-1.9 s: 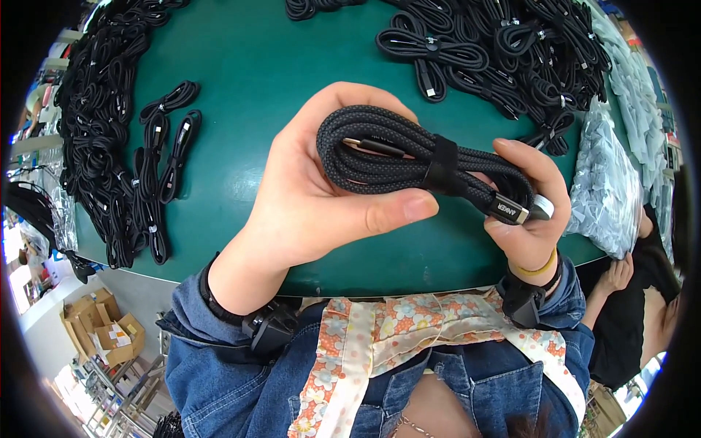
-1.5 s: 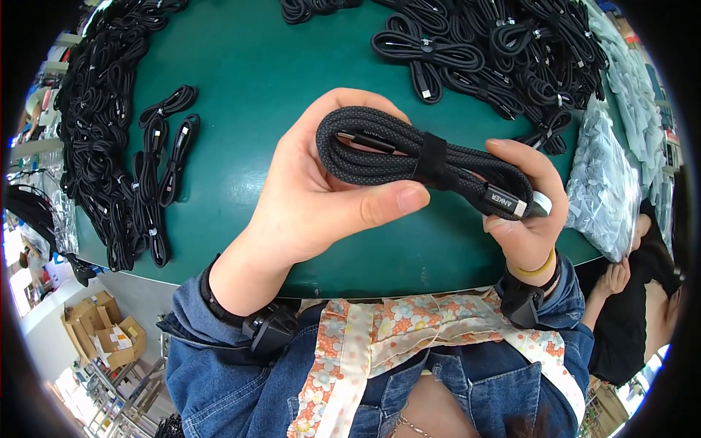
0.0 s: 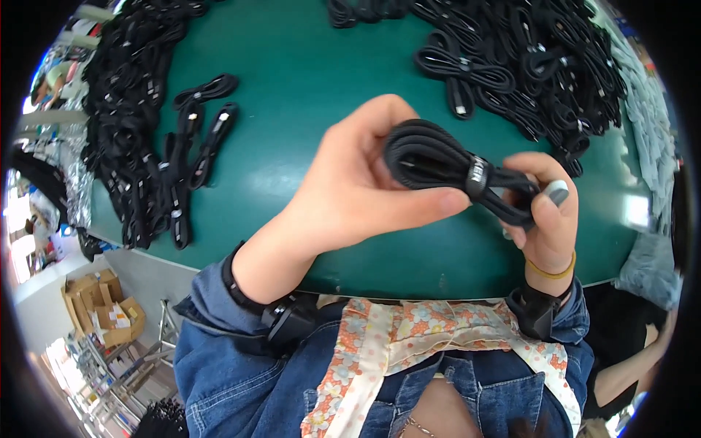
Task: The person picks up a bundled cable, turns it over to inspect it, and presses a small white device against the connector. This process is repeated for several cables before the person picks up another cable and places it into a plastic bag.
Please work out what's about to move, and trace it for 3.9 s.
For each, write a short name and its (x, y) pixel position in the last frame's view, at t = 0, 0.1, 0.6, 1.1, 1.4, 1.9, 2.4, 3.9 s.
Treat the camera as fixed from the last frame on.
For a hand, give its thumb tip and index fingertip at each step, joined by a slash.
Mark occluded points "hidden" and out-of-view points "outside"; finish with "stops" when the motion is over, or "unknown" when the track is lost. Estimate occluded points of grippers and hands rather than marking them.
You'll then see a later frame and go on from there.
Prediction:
small grey and white device: (554, 194) (545, 197) (559, 177) (536, 193) (571, 222) (570, 223) (569, 196) (562, 191)
bundled black braided cable: (462, 172) (459, 176) (564, 59) (547, 108) stops
bundled black braided cable: (214, 145) (214, 145) (214, 125) (465, 157) (491, 184) (484, 187) (488, 179) hidden
bundled black braided cable: (186, 134) (186, 134) (186, 134) (186, 134) (186, 134) (186, 134) (186, 134) (496, 157)
left hand: (450, 197)/(421, 138) (443, 223)/(438, 151) (226, 129)/(210, 106) (436, 174)/(431, 97) (446, 206)/(443, 125) (442, 225)/(438, 136) (450, 200)/(441, 156) (440, 195)/(417, 113)
right hand: (549, 186)/(510, 169) (520, 204)/(498, 181) (581, 136)/(564, 106) (501, 197)/(517, 126) (511, 232)/(552, 157) (513, 234)/(550, 159) (559, 203)/(524, 171) (512, 205)/(539, 132)

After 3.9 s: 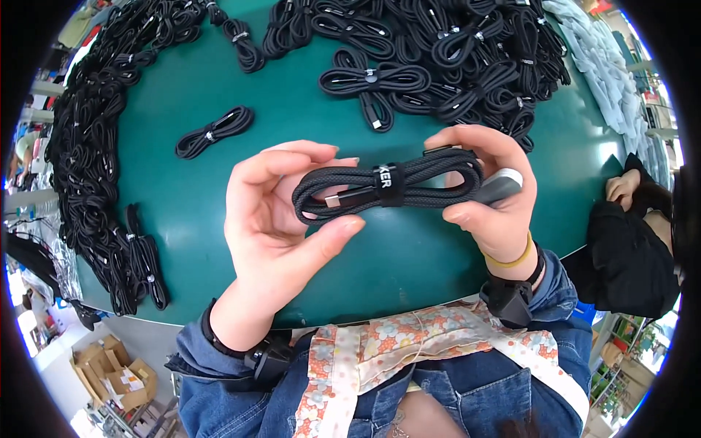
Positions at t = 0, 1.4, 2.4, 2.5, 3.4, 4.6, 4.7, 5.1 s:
small grey and white device: (499, 186) (480, 189) (465, 235) (461, 234) (463, 189) (478, 188) (479, 183) (476, 181)
bundled black braided cable: (388, 185) (361, 193) (364, 204) (362, 192) hidden hidden hidden hidden
bundled black braided cable: (215, 132) (215, 132) (215, 132) (215, 132) (260, 140) (383, 216) stops
left hand: (357, 228)/(306, 157) (343, 250)/(303, 166) (318, 205)/(316, 160) (312, 180)/(317, 151) (247, 164)/(238, 127) (315, 175)/(333, 237) (309, 175)/(331, 238) (297, 178)/(335, 231)
right hand: (443, 216)/(458, 128) (444, 218)/(449, 122) (421, 255)/(427, 189) (414, 249)/(413, 192) (421, 191)/(430, 119) (493, 198)/(436, 207) (497, 188)/(440, 197) (461, 184)/(426, 173)

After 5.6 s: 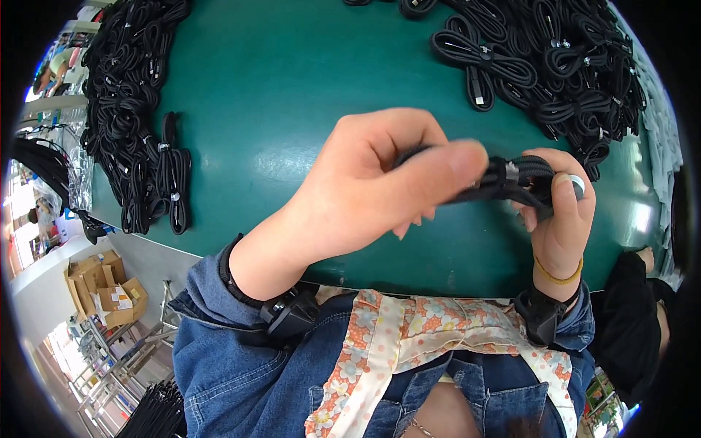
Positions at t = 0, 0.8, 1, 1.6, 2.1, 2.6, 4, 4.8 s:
small grey and white device: (575, 187) (573, 198) (571, 187) (587, 168) (529, 186) (520, 190) (586, 214) (584, 219)
bundled black braided cable: (493, 178) (485, 161) (482, 148) hidden hidden hidden hidden hidden
bundled black braided cable: hidden hidden hidden hidden hidden hidden (515, 164) (501, 179)
left hand: (470, 144)/(437, 199) (419, 124)/(457, 145) (399, 102)/(442, 120) (334, 69)/(318, 63) (146, 175)/(131, 169) (154, 115)/(139, 119) (477, 206)/(476, 116) (450, 205)/(459, 134)
right hand: (556, 173)/(529, 152) (556, 182)/(529, 163) (554, 178)/(527, 162) (608, 126)/(582, 96) (543, 134)/(515, 117) (528, 136)/(503, 130) (540, 228)/(559, 142) (534, 233)/(558, 154)

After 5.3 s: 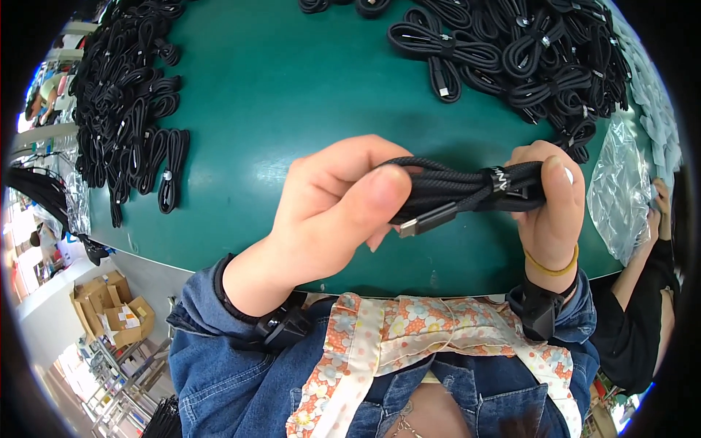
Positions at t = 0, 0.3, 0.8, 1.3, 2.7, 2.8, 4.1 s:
small grey and white device: (568, 175) (564, 168) (515, 187) (562, 151) (561, 198) (561, 199) (563, 156)
bundled black braided cable: (471, 189) (471, 183) (440, 209) hidden hidden hidden hidden
bundled black braided cable: (171, 172) (171, 172) (171, 172) (215, 151) (455, 178) (454, 178) hidden
bundled black braided cable: hidden hidden hidden (148, 162) (148, 162) (148, 162) (134, 153)
left hand: (394, 173)/(424, 184) (393, 140)/(420, 196) (233, 152)/(214, 134) (213, 181)/(193, 162) (434, 223)/(418, 144) (434, 223)/(419, 145) (153, 129)/(140, 126)
right hand: (542, 159)/(518, 181) (547, 148)/(520, 176) (495, 178)/(489, 174) (562, 118)/(539, 81) (504, 216)/(529, 138) (504, 216)/(529, 138) (596, 111)/(570, 91)

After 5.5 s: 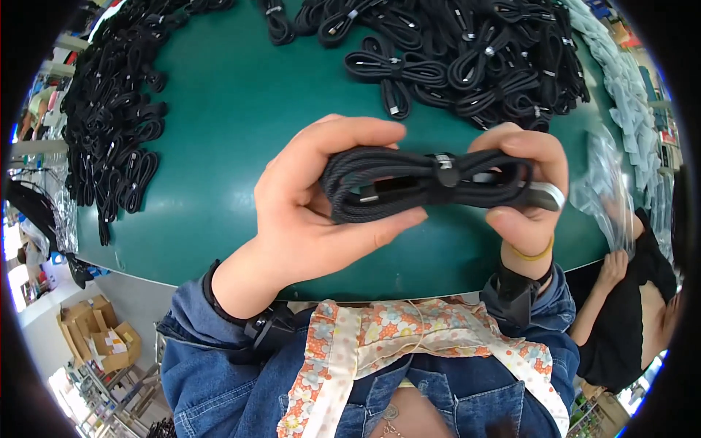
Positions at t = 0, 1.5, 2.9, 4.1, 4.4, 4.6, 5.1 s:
small grey and white device: (542, 197) (528, 204) (439, 138) (522, 195) (522, 198) (526, 194) (524, 190)
bundled black braided cable: (427, 181) (404, 181) hidden hidden hidden hidden hidden
bundled black braided cable: (138, 181) (138, 181) (144, 184) (410, 179) (410, 184) (406, 204) (404, 198)
left hand: (407, 212)/(394, 134) (382, 233)/(361, 113) (154, 190)/(144, 173) (372, 223)/(362, 137) (377, 215)/(357, 165) (367, 196)/(353, 205) (346, 170)/(350, 199)
right hand: (486, 220)/(505, 139) (476, 212)/(502, 153) (419, 142)/(410, 140) (484, 213)/(479, 136) (506, 212)/(478, 144) (514, 214)/(473, 166) (502, 204)/(470, 175)

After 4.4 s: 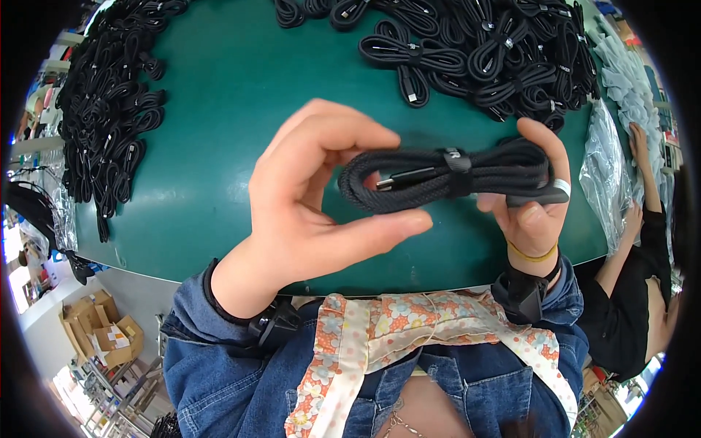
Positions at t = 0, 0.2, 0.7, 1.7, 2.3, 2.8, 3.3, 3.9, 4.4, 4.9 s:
small grey and white device: (548, 193) (551, 189) (549, 184) (508, 159) (493, 169) (509, 186) (534, 189) (535, 198) (540, 179) hidden
bundled black braided cable: (447, 175) (440, 196) (439, 190) hidden hidden hidden hidden hidden hidden hidden
bundled black braided cable: hidden hidden hidden hidden (125, 119) (421, 148) (444, 170) (442, 156) (440, 188) (444, 192)
left hand: (406, 207)/(387, 153) (397, 186)/(379, 196) (373, 158)/(375, 189) (109, 98)/(85, 99) (139, 115)/(125, 93) (368, 146)/(392, 88) (370, 215)/(407, 105) (382, 225)/(385, 76) (413, 190)/(398, 195) (392, 139)/(400, 211)
right hand: (534, 207)/(503, 135) (541, 209)/(497, 157) (529, 198)/(493, 166) (532, 116)/(496, 94) (506, 126)/(469, 118) (496, 186)/(465, 116) (498, 196)/(502, 122) (502, 209)/(517, 116) (541, 197)/(488, 169) (549, 183)/(491, 182)

